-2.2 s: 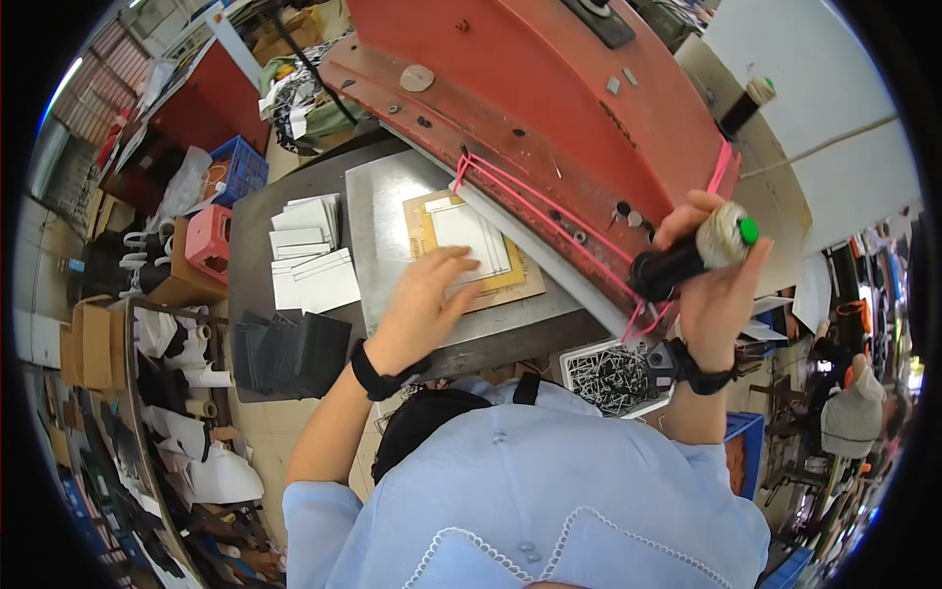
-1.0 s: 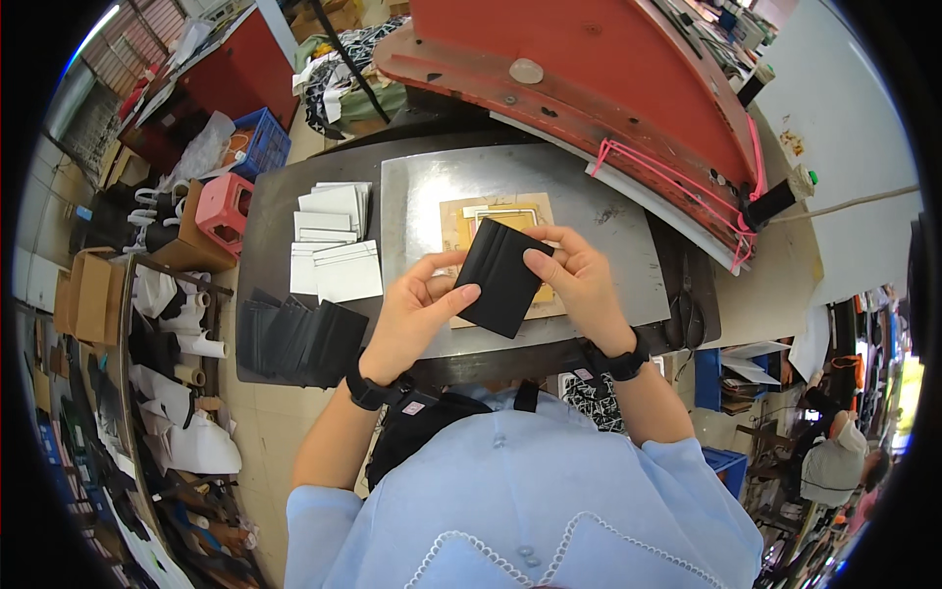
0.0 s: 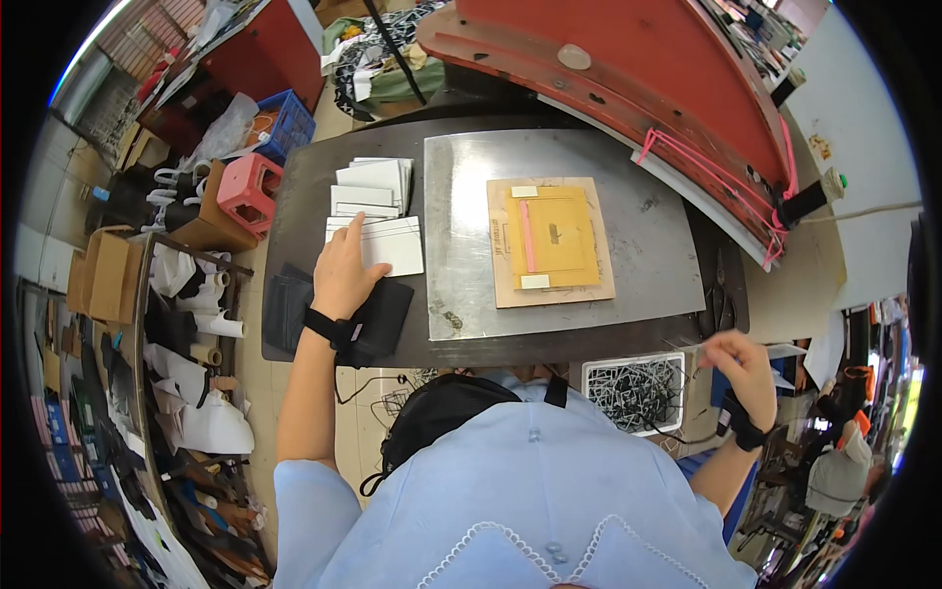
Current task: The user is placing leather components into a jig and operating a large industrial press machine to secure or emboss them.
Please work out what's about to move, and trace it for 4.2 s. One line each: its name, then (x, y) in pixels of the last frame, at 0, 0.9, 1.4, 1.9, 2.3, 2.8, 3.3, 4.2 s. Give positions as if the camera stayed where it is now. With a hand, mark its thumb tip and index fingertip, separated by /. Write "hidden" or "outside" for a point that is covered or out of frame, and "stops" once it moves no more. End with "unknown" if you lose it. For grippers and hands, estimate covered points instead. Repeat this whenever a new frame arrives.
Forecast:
black and white leather card holder: (390, 247) (549, 330) (556, 233) stops
left hand: (382, 266)/(359, 214) (542, 309)/(542, 253) (510, 266)/(508, 240) (517, 263)/(522, 238) (524, 263)/(524, 228) (526, 265)/(527, 230) (540, 258)/(542, 218) (536, 257)/(552, 225)
right hand: (712, 352)/(707, 349) (577, 323)/(566, 310) (580, 233)/(581, 228) (575, 238)/(580, 235) (575, 237)/(580, 234) (574, 238)/(581, 233) (574, 244)/(584, 230) (569, 286)/(567, 257)

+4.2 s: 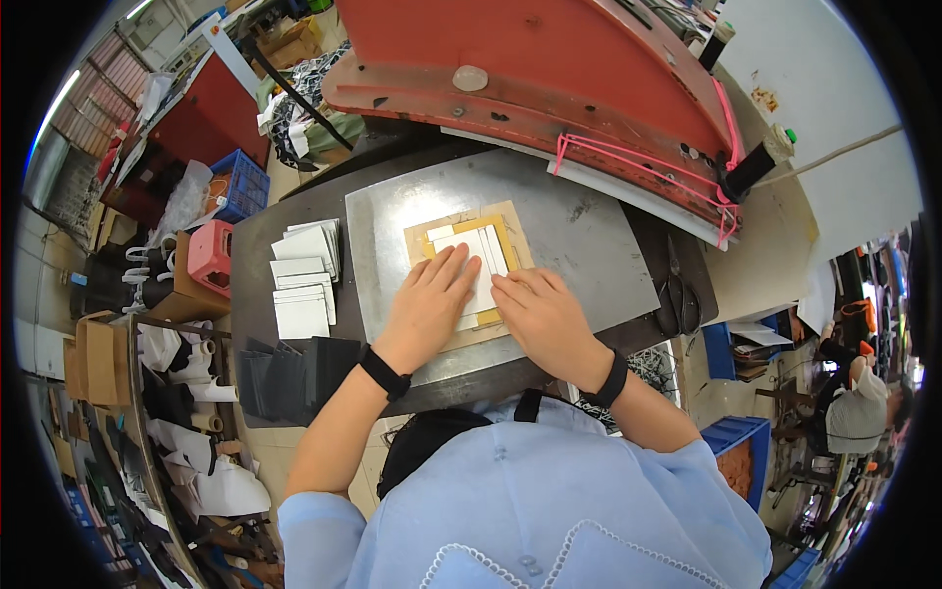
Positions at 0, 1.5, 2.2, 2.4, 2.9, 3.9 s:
red swing-arm press head: (567, 74) (530, 162) (469, 205) (469, 213) (487, 186) (556, 78)
left hand: (467, 295)/(475, 261) (599, 470)/(571, 320) (287, 431)/(326, 394) (295, 428)/(335, 396) (385, 503)/(398, 375) (477, 304)/(466, 283)
right hand: (504, 318)/(495, 291) (802, 172)/(801, 151) (750, 236)/(726, 223) (742, 244)/(720, 229) (783, 187)/(749, 150) (737, 230)/(732, 202)

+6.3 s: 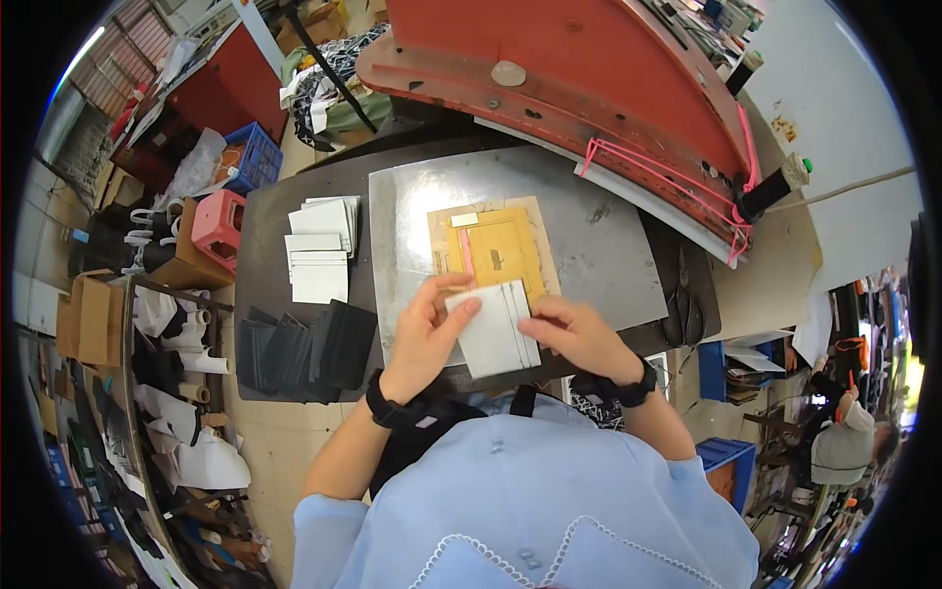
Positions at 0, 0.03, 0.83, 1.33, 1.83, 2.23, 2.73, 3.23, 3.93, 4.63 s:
black and white leather card holder: (493, 328) (495, 318) (494, 259) stops
left hand: (474, 306)/(470, 288) (468, 301)/(464, 283) (464, 291)/(462, 269) (463, 276)/(465, 247) (476, 286)/(472, 246) (470, 289)/(467, 250) (472, 295)/(472, 257) (475, 298)/(479, 267) (457, 295)/(473, 269) (461, 300)/(472, 272)
right hand: (523, 324)/(518, 325) (523, 313)/(519, 314) (520, 257)/(526, 237) (520, 256)/(526, 236) (526, 263)/(531, 235) stops

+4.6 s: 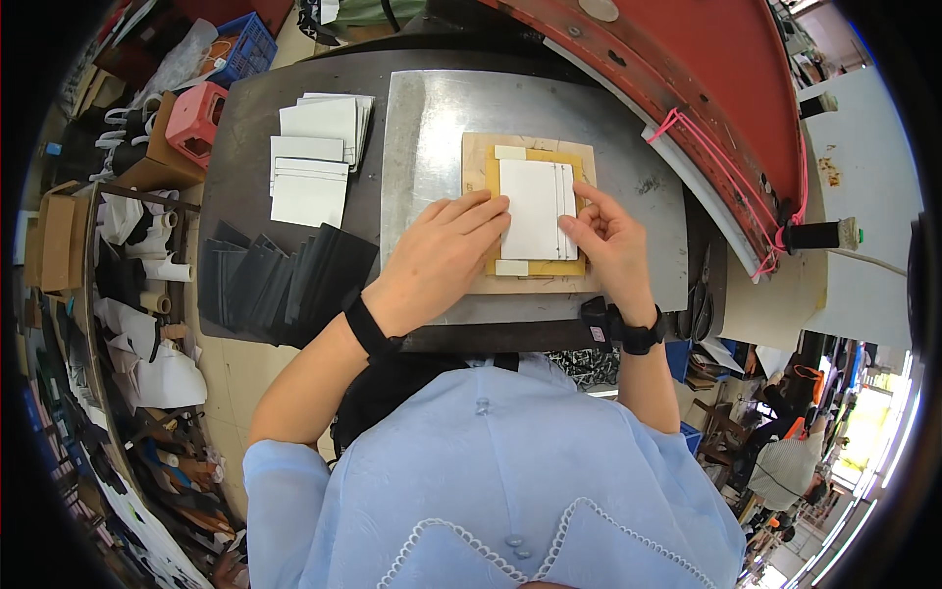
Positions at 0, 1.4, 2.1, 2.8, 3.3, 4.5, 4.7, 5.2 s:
red swing-arm press head: (689, 56) (689, 56) (689, 56) (674, 86) (620, 106) (592, 124) (623, 109) (686, 40)
black and white leather card holder: (537, 211) (538, 208) (552, 219) (551, 234) stops
left hand: (485, 246)/(506, 216) (515, 238)/(535, 191) (516, 227)/(542, 181) (597, 402)/(627, 387) (664, 511)/(706, 382) (568, 517)/(592, 366) (680, 497)/(725, 333) (495, 317)/(505, 301)
right hand: (563, 221)/(570, 189) (542, 245)/(555, 201) (825, 230)/(838, 237) (781, 309)/(800, 277) (869, 256)/(849, 217) (852, 273)/(829, 226) (860, 253)/(846, 225) (599, 340)/(613, 325)

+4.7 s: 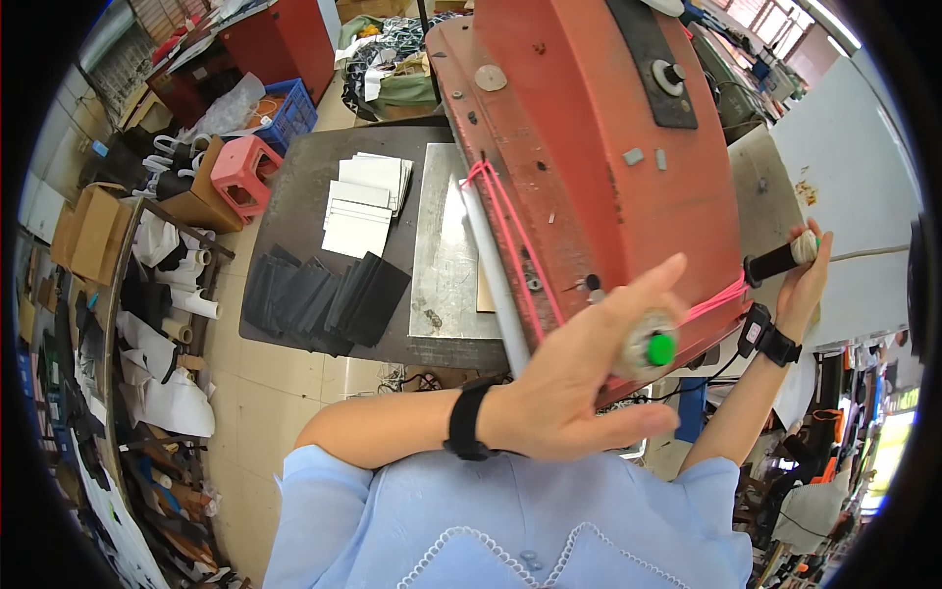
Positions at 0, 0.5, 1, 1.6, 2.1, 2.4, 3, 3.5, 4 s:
red swing-arm press head: (603, 169) (644, 103) stops
black and white leather card holder: (537, 248) (537, 248) (532, 247) (570, 209) (563, 285) (552, 276) (602, 314) (556, 322) (420, 315)
thin leather edge offcut: hidden hidden hidden (588, 214) (586, 294) (609, 295) hidden hidden hidden
left hand: (658, 422)/(653, 269) (500, 327)/(508, 317) (493, 323)/(498, 311) (504, 245)/(500, 202) (531, 289)/(532, 278) (512, 277)/(512, 261) (557, 301)/(566, 284) (516, 300)/(524, 281) (390, 300)/(398, 278)
right hand: (826, 241)/(811, 224) (582, 333)/(589, 313) (548, 289)/(551, 263) (603, 237)/(604, 225) (605, 297)/(591, 278) (635, 300)/(623, 285) (695, 403)/(695, 390) (594, 322)/(590, 309) (472, 308)/(465, 304)

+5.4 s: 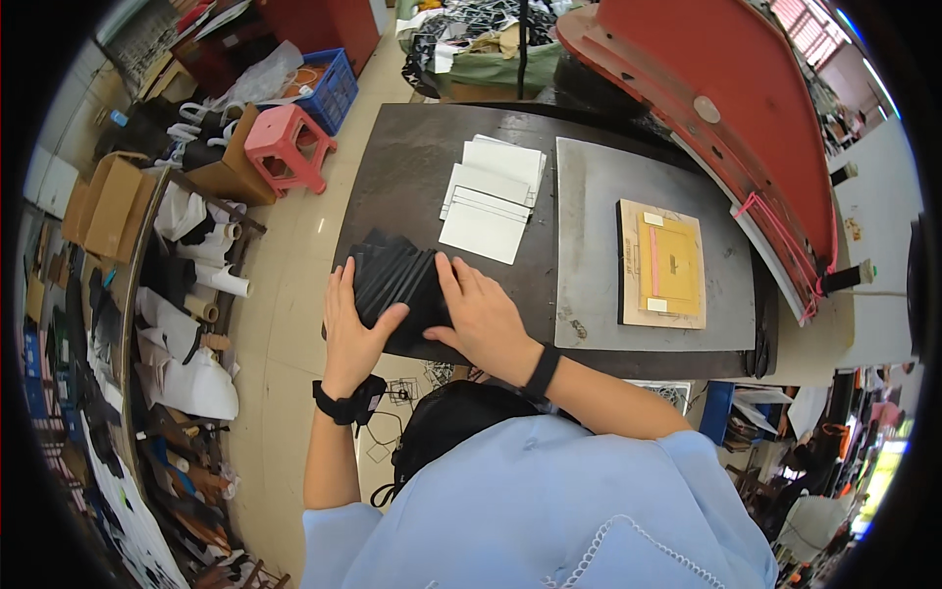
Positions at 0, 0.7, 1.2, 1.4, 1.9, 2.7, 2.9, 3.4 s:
black and white leather card holder: (484, 225) (491, 225) (559, 238) (653, 347) (664, 268) stops
pile of black leather card holders: (390, 292) (416, 274) stops
left hand: (397, 304)/(348, 259) (487, 244)/(458, 198) (539, 221)/(529, 206) (648, 319)/(645, 298) (632, 282)/(635, 259) (635, 288)/(643, 255) stops
right hand: (431, 332)/(445, 254) (608, 333)/(615, 302) (694, 335)/(687, 318) (683, 346)/(669, 337) (681, 268)/(675, 256) (676, 266)/(674, 253) stops

